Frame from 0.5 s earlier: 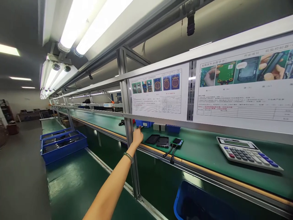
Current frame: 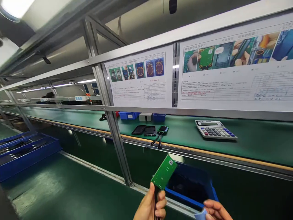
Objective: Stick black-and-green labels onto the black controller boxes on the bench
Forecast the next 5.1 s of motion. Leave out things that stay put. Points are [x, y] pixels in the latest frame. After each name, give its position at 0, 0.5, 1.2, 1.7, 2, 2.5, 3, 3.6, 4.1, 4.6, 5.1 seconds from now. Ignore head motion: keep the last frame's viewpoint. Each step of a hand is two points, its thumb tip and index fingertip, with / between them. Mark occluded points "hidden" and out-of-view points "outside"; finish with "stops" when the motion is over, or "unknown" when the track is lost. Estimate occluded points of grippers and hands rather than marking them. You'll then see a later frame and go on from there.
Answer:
green circuit board with black cables: [164, 172] [169, 190] outside outside outside outside outside [141, 202] outside outside outside
light blue adhesive pad: hidden [182, 218] outside outside outside outside outside [145, 209] outside outside outside

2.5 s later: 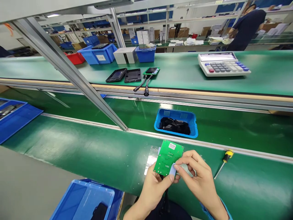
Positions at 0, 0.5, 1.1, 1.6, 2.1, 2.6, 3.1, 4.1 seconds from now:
green circuit board with black cables: [168, 159] [167, 159] [131, 144] [149, 161] [151, 161] [152, 162] [151, 161] [156, 154]
light blue adhesive pad: [173, 170] [172, 168] [136, 147] [151, 163] [154, 163] [154, 163] [153, 163] [159, 160]
light blue adhesive pad: hidden hidden hidden hidden hidden [161, 150] [160, 151] [155, 156]
left hand: [176, 174]/[174, 166] [175, 173]/[172, 165] [134, 147]/[136, 146] [149, 161]/[151, 160] [151, 163]/[152, 162] [151, 163]/[152, 162] [150, 162]/[152, 161] [155, 158]/[154, 154]
right hand: [177, 165]/[175, 166] [181, 157]/[182, 159] [179, 145]/[179, 149] [157, 154]/[158, 155] [156, 155]/[156, 156] [155, 154]/[156, 154] [158, 151]/[160, 151] [155, 152]/[156, 156]

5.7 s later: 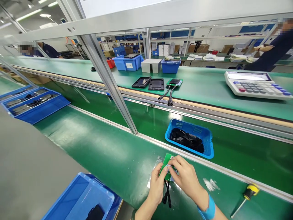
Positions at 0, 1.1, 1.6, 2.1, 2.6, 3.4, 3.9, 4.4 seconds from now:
green circuit board with black cables: [168, 166] [149, 159] [149, 120] [150, 80] stops
light blue adhesive pad: [168, 167] [146, 161] hidden hidden hidden hidden hidden hidden
clear plastic sheet: [157, 173] [165, 176] [165, 177] [166, 178] [166, 179] [172, 176] [172, 165] [171, 166]
left hand: [168, 166]/[168, 167] [147, 163]/[147, 159] unknown
right hand: [170, 165]/[169, 166] [165, 170]/[167, 176] unknown

